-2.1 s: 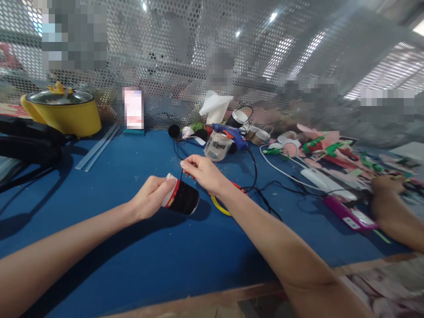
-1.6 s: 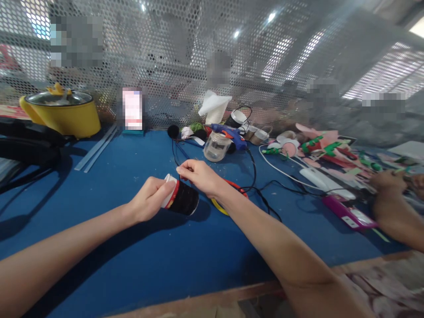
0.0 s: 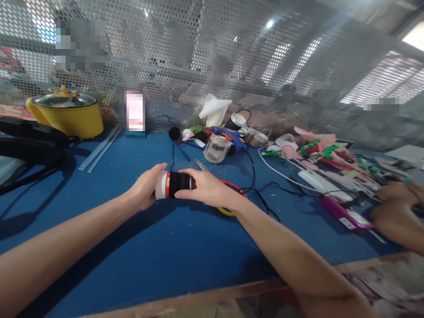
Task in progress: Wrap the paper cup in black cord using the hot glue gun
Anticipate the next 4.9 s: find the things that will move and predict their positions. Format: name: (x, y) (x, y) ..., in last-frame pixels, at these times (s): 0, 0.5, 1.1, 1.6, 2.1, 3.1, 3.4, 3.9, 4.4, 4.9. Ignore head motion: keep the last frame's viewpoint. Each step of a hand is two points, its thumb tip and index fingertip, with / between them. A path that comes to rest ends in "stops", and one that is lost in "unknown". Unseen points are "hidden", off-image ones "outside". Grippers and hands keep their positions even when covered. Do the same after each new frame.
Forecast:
paper cup wrapped in black cord with red band: (174, 185) (183, 178) (173, 183) (176, 183) (174, 185) stops
blue hot glue gun: (230, 136) (230, 136) (230, 136) (230, 136) (230, 136) (230, 136) (230, 136) (230, 131) (226, 148) (208, 184)
left hand: (169, 163)/(169, 175) (185, 186)/(183, 176) (170, 160)/(172, 174) (177, 170)/(175, 182) (177, 170)/(175, 183) (177, 174)/(176, 186) (174, 174)/(167, 188) (170, 174)/(163, 185) (171, 172)/(166, 187) (173, 173)/(170, 187)
right hand: (176, 194)/(176, 175) (188, 175)/(184, 180) (177, 199)/(179, 172) (176, 195)/(177, 170) (181, 183)/(181, 185) (224, 143)/(219, 154) (236, 127)/(242, 137) (226, 137)/(231, 141) (219, 163)/(216, 163) (201, 196)/(208, 204)

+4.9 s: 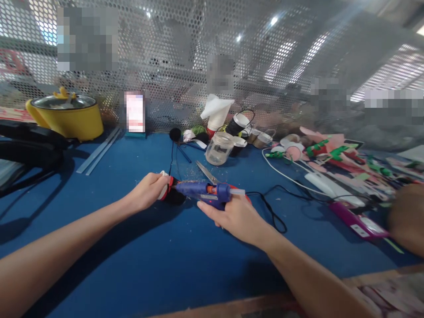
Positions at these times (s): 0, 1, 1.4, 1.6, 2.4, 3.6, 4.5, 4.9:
blue hot glue gun: (208, 192) (204, 199) (207, 195) (205, 199) (209, 192) (211, 190) (211, 181) (212, 181)
left hand: (172, 176)/(170, 191) (171, 176)/(167, 191) (171, 177)/(166, 192) (171, 177)/(165, 192) (172, 178)/(166, 193) (170, 180)/(164, 195) (170, 180)/(161, 194) (170, 180)/(160, 195)
right hand: (201, 202)/(209, 211) (201, 206)/(210, 212) (202, 203)/(208, 208) (203, 206)/(208, 211) (203, 201)/(215, 211) (205, 200)/(215, 213) (204, 194)/(215, 207) (204, 194)/(218, 209)

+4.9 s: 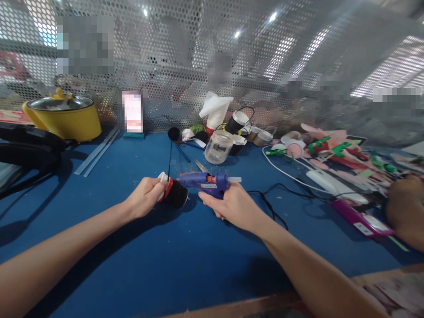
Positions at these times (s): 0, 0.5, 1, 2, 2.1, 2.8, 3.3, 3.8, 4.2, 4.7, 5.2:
blue hot glue gun: (209, 182) (210, 186) (210, 186) (205, 197) (202, 203) (209, 191) (208, 183) (207, 181) (208, 183) (216, 178) (238, 132)
right hand: (202, 194)/(216, 210) (203, 197)/(218, 214) (203, 198)/(215, 212) (202, 206)/(209, 212) (201, 208)/(210, 215) (203, 201)/(215, 211) (201, 194)/(213, 207) (202, 194)/(213, 208) (203, 195)/(214, 209) (207, 193)/(211, 199) (231, 136)/(229, 142)

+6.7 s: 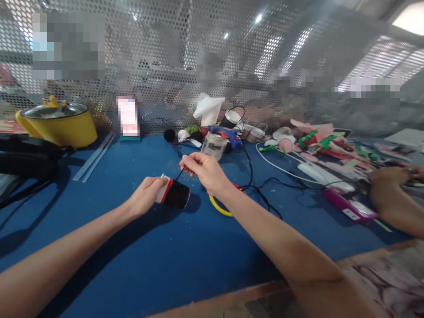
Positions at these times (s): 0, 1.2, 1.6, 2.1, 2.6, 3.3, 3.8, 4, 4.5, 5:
paper cup wrapped in black cord with red band: (174, 193) (180, 199) (180, 200) (179, 199) (169, 184) (171, 184) (176, 187) (174, 191) stops
black cord trailing from a ball: (182, 168) (182, 172) (180, 172) (178, 173) (171, 158) stops
left hand: (168, 178)/(163, 192) (173, 184)/(163, 202) (172, 186)/(161, 203) (170, 184)/(161, 201) (156, 169)/(158, 180) (159, 172)/(160, 188) (168, 175)/(171, 189) (170, 173)/(171, 186) (171, 177)/(173, 188) (168, 177)/(167, 190)
right hand: (183, 156)/(182, 166) (179, 165)/(181, 174) (176, 171)/(178, 181) (173, 175)/(180, 185) (179, 165)/(181, 181) (194, 163)/(193, 174) (184, 192)/(183, 174) (180, 201)/(180, 177) (179, 203)/(178, 178) (248, 128)/(242, 136)

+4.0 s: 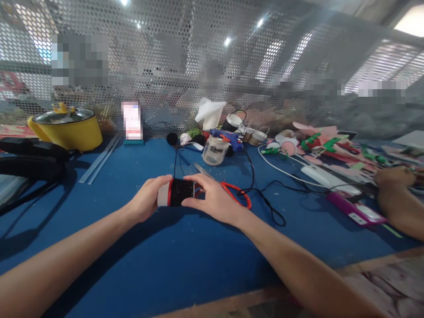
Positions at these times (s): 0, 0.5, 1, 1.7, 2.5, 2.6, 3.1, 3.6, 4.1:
left hand: (173, 175)/(174, 188) (173, 179)/(175, 190) (171, 179)/(170, 192) (170, 178)/(167, 192) (171, 178)/(168, 192) (171, 179)/(167, 192) (172, 179)/(167, 193) stops
right hand: (183, 203)/(182, 180) (182, 205)/(180, 180) (248, 132)/(243, 140) (248, 182)/(264, 190) (257, 178)/(256, 181) (269, 159)/(263, 162) (221, 171)/(216, 160) (212, 156)/(216, 166) (225, 137)/(229, 143)

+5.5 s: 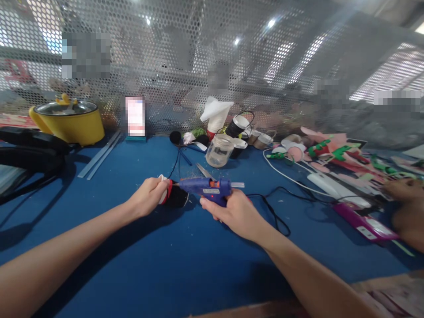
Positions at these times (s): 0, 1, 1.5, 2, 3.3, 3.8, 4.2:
blue hot glue gun: (208, 188) (202, 206) (200, 210) (201, 208) (207, 200) (208, 198) (210, 195)
left hand: (170, 179)/(163, 194) (168, 180)/(161, 195) (167, 180)/(162, 195) (167, 179)/(161, 194) (170, 183)/(161, 200) stops
right hand: (202, 200)/(205, 206) (200, 211)/(205, 218) (200, 215)/(201, 219) (202, 214)/(203, 219) (204, 209)/(204, 214) (204, 206)/(205, 211) (205, 203)/(206, 205)

